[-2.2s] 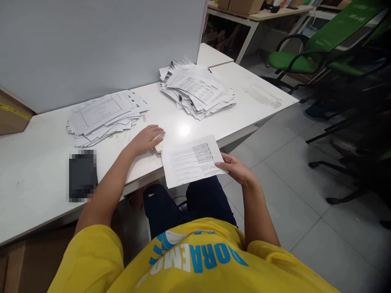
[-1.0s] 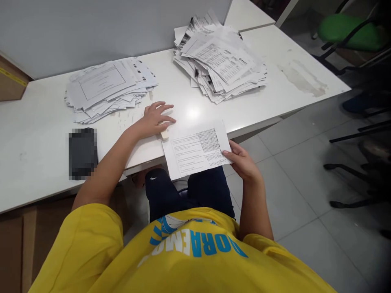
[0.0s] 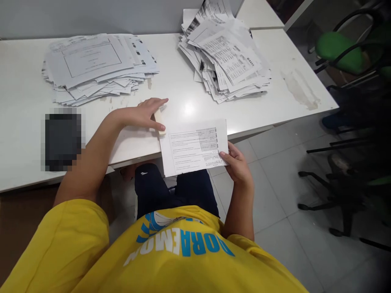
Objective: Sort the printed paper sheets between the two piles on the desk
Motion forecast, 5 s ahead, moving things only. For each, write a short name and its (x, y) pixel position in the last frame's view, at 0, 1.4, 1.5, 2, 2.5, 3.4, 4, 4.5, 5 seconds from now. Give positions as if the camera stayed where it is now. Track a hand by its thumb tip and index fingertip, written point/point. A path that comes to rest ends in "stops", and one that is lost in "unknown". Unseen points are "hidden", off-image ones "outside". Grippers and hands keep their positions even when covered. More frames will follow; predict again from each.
printed sheet with dark table columns: (194, 147) (198, 138) (199, 137) (255, 49) (228, 69) (226, 72) stops
cover sheet with rectangular border: (92, 59) (92, 59) (92, 59) (92, 59) (91, 61) (84, 69) (103, 74) (131, 80) (153, 76)
cream stapler: (159, 123) (159, 120) (160, 121) (155, 129) stops
left hand: (162, 130)/(169, 103) (163, 128)/(168, 102) (162, 127)/(167, 102) (122, 80)/(120, 65) (100, 84)/(105, 74) (100, 86)/(87, 79) (108, 93)/(99, 75) (115, 97)/(113, 75) (104, 83)/(103, 73)
right hand: (219, 151)/(216, 137) (228, 139)/(223, 131) (232, 140)/(227, 133) (246, 95)/(254, 92) (238, 95)/(254, 88) unknown

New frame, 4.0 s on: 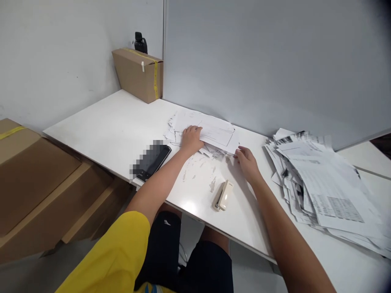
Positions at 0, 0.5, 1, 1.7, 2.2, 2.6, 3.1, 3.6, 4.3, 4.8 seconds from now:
cover sheet with rectangular border: (208, 132) (225, 145) (241, 150) (241, 149) (242, 152) (241, 149) (240, 148) (234, 150) (246, 155) (247, 162)
left hand: (199, 141)/(202, 129) (202, 146)/(211, 134) (203, 135)/(205, 129) (205, 133)/(208, 123) (215, 147)/(222, 145) (215, 142)/(217, 133) (223, 134)/(213, 123) (221, 137)/(220, 137) (229, 150)/(227, 142) (231, 160)/(236, 154)
right hand: (237, 148)/(237, 146) (256, 147)/(241, 148) (258, 155)/(258, 153) (262, 153)/(258, 152) (262, 155)/(259, 153) (256, 151)/(254, 148) (252, 151)/(249, 150) (254, 152)/(250, 146) (276, 149)/(279, 146) (281, 149)/(271, 151)

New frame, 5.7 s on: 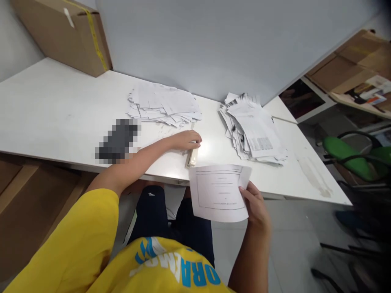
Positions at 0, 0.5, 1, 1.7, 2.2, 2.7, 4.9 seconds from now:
cover sheet with rectangular border: (219, 192) (213, 191) (214, 192) (218, 192) (222, 190) (224, 188) (260, 152)
left hand: (200, 148)/(201, 149) (206, 156)/(210, 157) (204, 151)/(205, 156) (203, 154)/(213, 160) (201, 157)/(212, 161) (201, 157)/(208, 161) (177, 111)/(177, 114)
right hand: (238, 186)/(236, 178) (234, 189)/(232, 183) (236, 191)/(235, 184) (238, 190)/(236, 184) (241, 185)/(241, 180) (243, 185)/(242, 180) (271, 166)/(288, 163)

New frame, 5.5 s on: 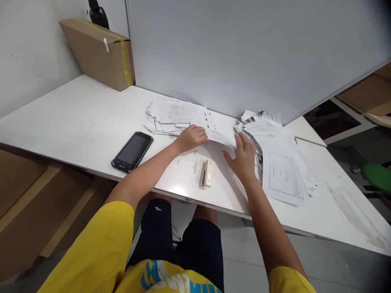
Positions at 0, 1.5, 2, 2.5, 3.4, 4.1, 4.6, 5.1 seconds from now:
printed sheet with text lines: (219, 138) (216, 129) (219, 135) (225, 134) (236, 217) (237, 220) (236, 214) (237, 212)
left hand: (208, 140)/(203, 141) (206, 125)/(199, 126) (206, 124)/(199, 122) (203, 127)/(197, 124) (222, 168)/(218, 175) (224, 170)/(219, 172) (224, 170)/(219, 172) (225, 171)/(226, 174)
right hand: (225, 150)/(232, 135) (227, 136)/(236, 124) (243, 134)/(245, 133) (244, 137)/(245, 135) (258, 226)/(253, 223) (267, 226)/(257, 219) (264, 221)/(255, 216) (265, 219)/(255, 213)

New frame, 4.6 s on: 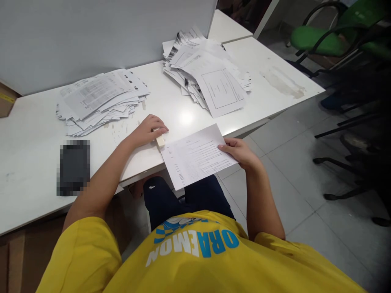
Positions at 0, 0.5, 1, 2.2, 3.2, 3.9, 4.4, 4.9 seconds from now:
printed sheet with text lines: (197, 156) (198, 154) (203, 134) (222, 75) stops
printed sheet with faint table: (95, 95) (95, 95) (95, 95) (95, 95) (134, 100) (138, 101) (135, 97) (136, 99)
left hand: (167, 130)/(169, 133) (168, 130)/(175, 131) (166, 126)/(173, 130) (103, 116)/(85, 106) (122, 120)/(130, 118) (114, 111)/(121, 109) (124, 116)/(127, 112) (123, 115)/(119, 117)
right hand: (216, 146)/(213, 146) (216, 144)/(212, 144) (223, 124)/(220, 124) (225, 92)/(242, 83) (162, 114)/(157, 100) (164, 106)/(155, 104) (156, 112)/(152, 100) (157, 107)/(157, 90)

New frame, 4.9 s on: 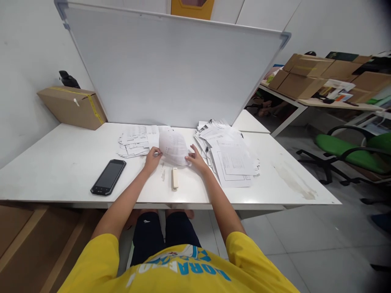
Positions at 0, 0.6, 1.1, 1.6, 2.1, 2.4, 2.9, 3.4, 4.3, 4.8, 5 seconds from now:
printed sheet with faint table: (173, 147) (180, 153) (195, 173) (195, 197) (196, 196) (196, 195) (197, 194) (200, 193) (243, 156) (234, 148) (234, 148)
left hand: (161, 153)/(158, 154) (163, 152)/(162, 151) (171, 173)/(175, 170) (176, 181)/(184, 176) (178, 187)/(184, 176) (177, 187)/(183, 174) (178, 186)/(184, 173) (179, 182)/(185, 173) (183, 188)/(185, 176) (180, 182)/(182, 170) (166, 159)/(162, 147)
right hand: (185, 156)/(189, 144) (190, 153)/(190, 153) (212, 182)/(208, 176) (212, 202)/(210, 195) (217, 203)/(214, 196) (217, 204)/(215, 197) (218, 203)/(216, 198) (221, 202)/(219, 197) (252, 171)/(253, 166) (236, 158)/(250, 151) (240, 160)/(251, 154)

